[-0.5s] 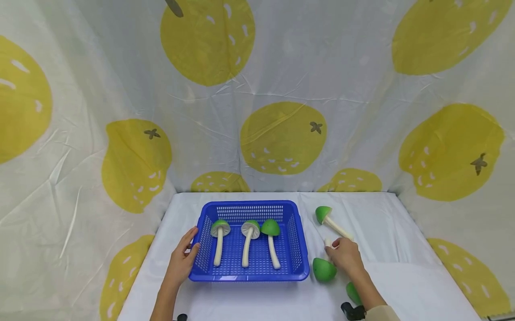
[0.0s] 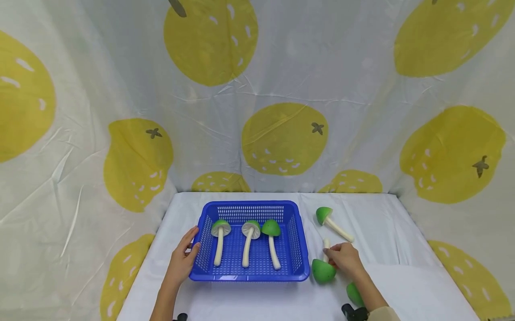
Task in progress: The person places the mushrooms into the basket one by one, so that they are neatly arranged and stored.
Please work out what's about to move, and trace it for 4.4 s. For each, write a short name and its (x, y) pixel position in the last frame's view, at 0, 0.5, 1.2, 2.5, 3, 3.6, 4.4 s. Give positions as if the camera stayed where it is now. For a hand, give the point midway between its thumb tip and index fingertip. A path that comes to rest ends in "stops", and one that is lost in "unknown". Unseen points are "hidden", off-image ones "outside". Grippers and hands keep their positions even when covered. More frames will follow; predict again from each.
green-capped toy mushroom: (325, 262) (325, 250) (309, 234) (258, 237) (251, 242) (243, 248) (235, 255)
right hand: (334, 254) (334, 238) (318, 218) (265, 221) (257, 225) (249, 233) (241, 240)

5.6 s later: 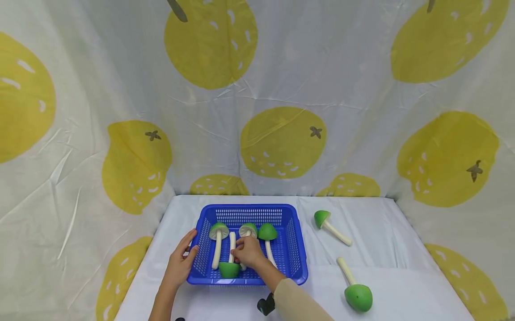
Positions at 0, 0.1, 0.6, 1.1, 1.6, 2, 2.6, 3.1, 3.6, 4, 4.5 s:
right hand: (238, 249) (238, 250) (239, 249) (241, 246) (246, 240) (263, 232) (317, 232) (344, 256) (348, 267) (353, 275) (351, 274)

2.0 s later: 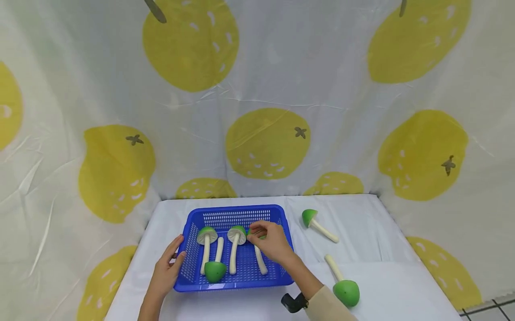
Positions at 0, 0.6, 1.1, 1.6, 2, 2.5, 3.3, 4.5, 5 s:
green-capped toy mushroom with dark specks: (341, 282) (341, 282) (341, 282) (343, 284) (342, 284) (343, 284) (336, 266) (302, 240) (279, 243)
right hand: (252, 234) (305, 231) (332, 253) (336, 264) (341, 271) (339, 270) (338, 249) (306, 223) (283, 225)

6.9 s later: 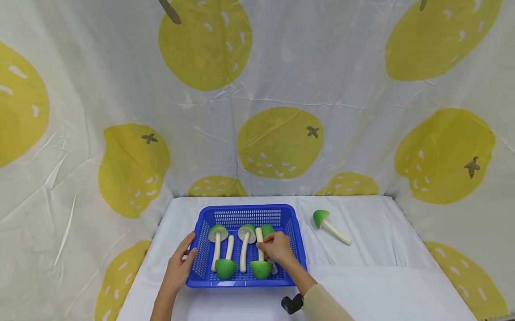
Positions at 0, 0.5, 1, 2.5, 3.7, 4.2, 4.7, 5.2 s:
green-capped toy mushroom: (328, 226) (328, 226) (328, 226) (328, 226) (330, 225) (336, 219) (333, 220) (337, 217)
right hand: (264, 245) (263, 249) (263, 249) (318, 220) (345, 236) (352, 234) (349, 235) (350, 222)

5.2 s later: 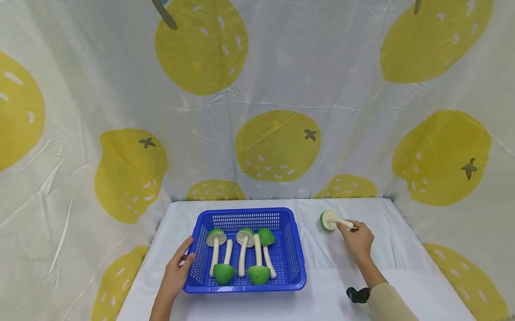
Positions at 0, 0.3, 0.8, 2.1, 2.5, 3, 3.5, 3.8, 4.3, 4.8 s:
green-capped toy mushroom: (335, 220) (332, 221) (330, 220) (288, 234) (283, 246) (282, 253) (279, 256) (279, 257) (279, 258) (278, 253)
right hand: (348, 224) (346, 220) (343, 213) (296, 213) (288, 224) (284, 231) (281, 236) (283, 240) (282, 241) (281, 235)

